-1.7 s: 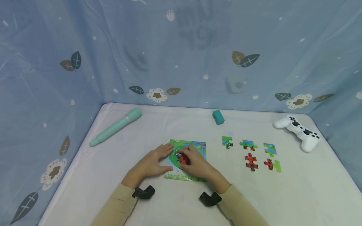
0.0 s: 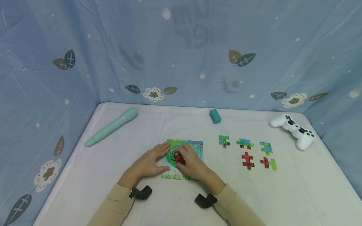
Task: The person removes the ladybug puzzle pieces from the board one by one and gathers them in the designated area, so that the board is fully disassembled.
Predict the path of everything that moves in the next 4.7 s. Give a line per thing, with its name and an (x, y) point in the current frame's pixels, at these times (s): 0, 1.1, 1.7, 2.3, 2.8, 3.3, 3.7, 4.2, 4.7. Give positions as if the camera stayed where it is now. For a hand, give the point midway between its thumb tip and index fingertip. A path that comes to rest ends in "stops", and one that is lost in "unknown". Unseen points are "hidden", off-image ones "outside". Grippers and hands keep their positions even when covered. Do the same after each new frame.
green puzzle piece with ladybug head: (174, 157) (210, 153) (226, 157) stops
right hand: (175, 159) (212, 154) (230, 158) (230, 157) (214, 160) (197, 168) stops

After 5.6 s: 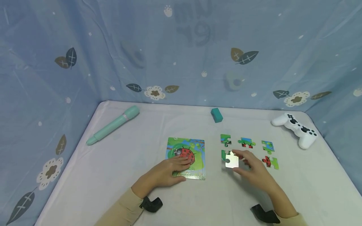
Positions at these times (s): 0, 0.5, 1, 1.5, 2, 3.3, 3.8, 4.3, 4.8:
light green grassy corner puzzle piece: (232, 161) (272, 176) (276, 179) stops
grassy edge puzzle piece with ladybug legs: (185, 174) (185, 174) (185, 174) (185, 174) (185, 174) (185, 174) (184, 170) (185, 169) (188, 166)
left hand: (189, 173) (189, 173) (189, 173) (189, 173) (189, 173) (180, 170) stops
right hand: (235, 161) (274, 175) (278, 180) (277, 181) (278, 175) (185, 169) (184, 170) (184, 170) (188, 166)

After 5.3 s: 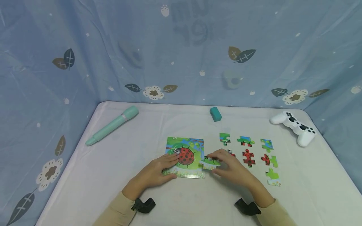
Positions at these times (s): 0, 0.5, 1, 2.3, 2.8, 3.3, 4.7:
grassy edge puzzle piece with ladybug legs: (210, 163) (245, 176) (251, 176) stops
left hand: (179, 169) (179, 169) (179, 169) (179, 169) (178, 169) (171, 164) (171, 164)
right hand: (211, 166) (245, 178) (253, 179) (254, 174) (240, 173) (204, 173) (173, 166)

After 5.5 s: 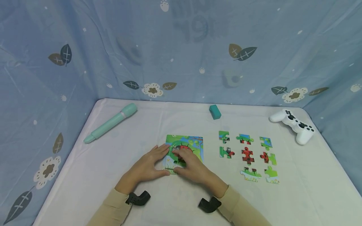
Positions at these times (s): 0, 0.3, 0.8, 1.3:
blue-green grassy corner puzzle piece: (169, 163) (174, 161) (197, 160) (224, 169)
right hand: (173, 161) (176, 159) (199, 159) (226, 168)

